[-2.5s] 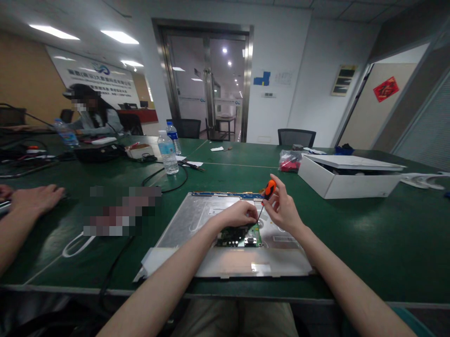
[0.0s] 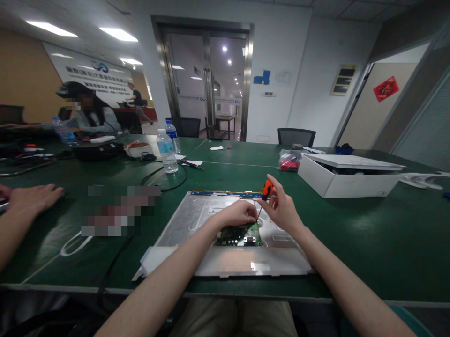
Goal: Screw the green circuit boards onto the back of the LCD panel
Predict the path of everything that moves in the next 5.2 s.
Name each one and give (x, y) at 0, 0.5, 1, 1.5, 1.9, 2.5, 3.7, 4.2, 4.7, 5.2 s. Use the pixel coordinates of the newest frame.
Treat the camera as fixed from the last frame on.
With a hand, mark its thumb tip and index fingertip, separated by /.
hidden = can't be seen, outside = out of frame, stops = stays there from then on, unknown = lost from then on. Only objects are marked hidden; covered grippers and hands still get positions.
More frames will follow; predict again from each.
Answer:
left hand: (254, 221)/(255, 223) (253, 222)/(255, 224) (254, 222)/(255, 224) (254, 222)/(256, 224) (255, 221)/(259, 222) (256, 221)/(255, 222) (259, 219)/(256, 222) (264, 221)/(252, 221) (258, 217)/(254, 219) (258, 218)/(254, 219)
right hand: (261, 201)/(268, 175) (261, 199)/(267, 175) (263, 200)/(268, 174) (261, 199)/(269, 174) (263, 198)/(270, 173) (253, 184)/(261, 193) (250, 188)/(256, 189) (252, 187)/(256, 190) (248, 181)/(259, 190) (247, 184)/(258, 189)

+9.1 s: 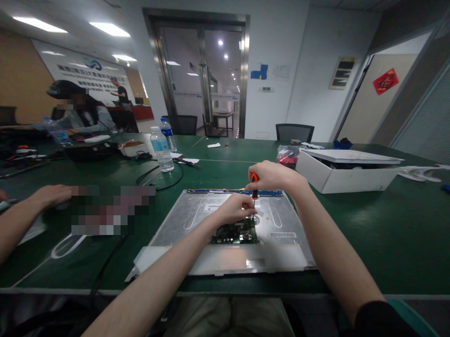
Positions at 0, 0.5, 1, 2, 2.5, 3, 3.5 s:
left hand: (255, 213)/(251, 214) (257, 215)/(252, 214) (251, 220)/(254, 221) stops
right hand: (247, 189)/(251, 183) (250, 188)/(251, 183) (247, 187)/(253, 185) (261, 189)/(252, 183) (260, 189)/(251, 182) (257, 190)/(250, 183) (259, 185)/(254, 177)

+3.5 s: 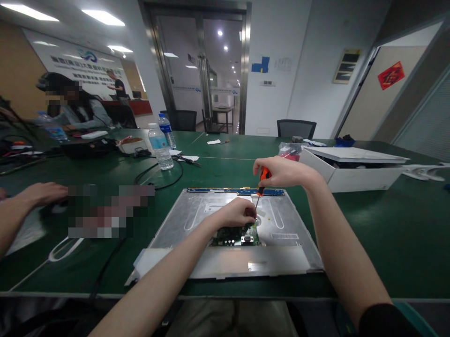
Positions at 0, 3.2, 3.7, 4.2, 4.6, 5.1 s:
orange and black screwdriver: (262, 186) hidden hidden (297, 244) (289, 250) (280, 233)
silver LCD panel with green circuit board: (231, 231) (231, 231) (231, 231) (226, 229) (230, 232) (230, 220)

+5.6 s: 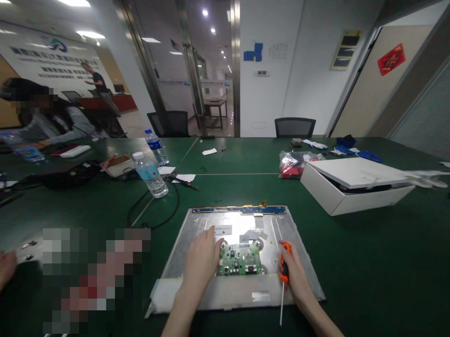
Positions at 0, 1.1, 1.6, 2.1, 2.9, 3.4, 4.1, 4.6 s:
orange and black screwdriver: (285, 272) (279, 242) (282, 245) (281, 245) (280, 247) (279, 247) (278, 238) (282, 236)
left hand: (217, 242)/(212, 232) (228, 230)/(232, 236) (230, 235)/(234, 238) (242, 255)/(243, 258) (260, 261)/(261, 263) (260, 266)/(261, 266) stops
right hand: (282, 247)/(278, 244) (274, 224)/(270, 225) (277, 223)/(273, 223) unknown

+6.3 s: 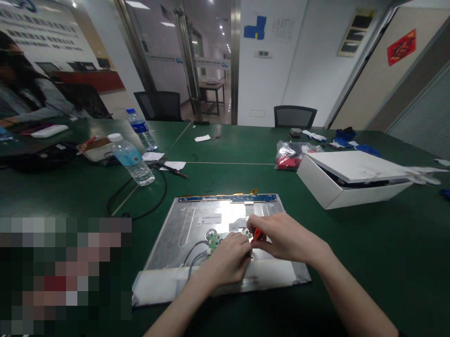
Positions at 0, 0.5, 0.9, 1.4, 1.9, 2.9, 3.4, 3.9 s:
orange and black screwdriver: (257, 235) (257, 235) (257, 239) (258, 238) (256, 241) (255, 246) (258, 245) (259, 242)

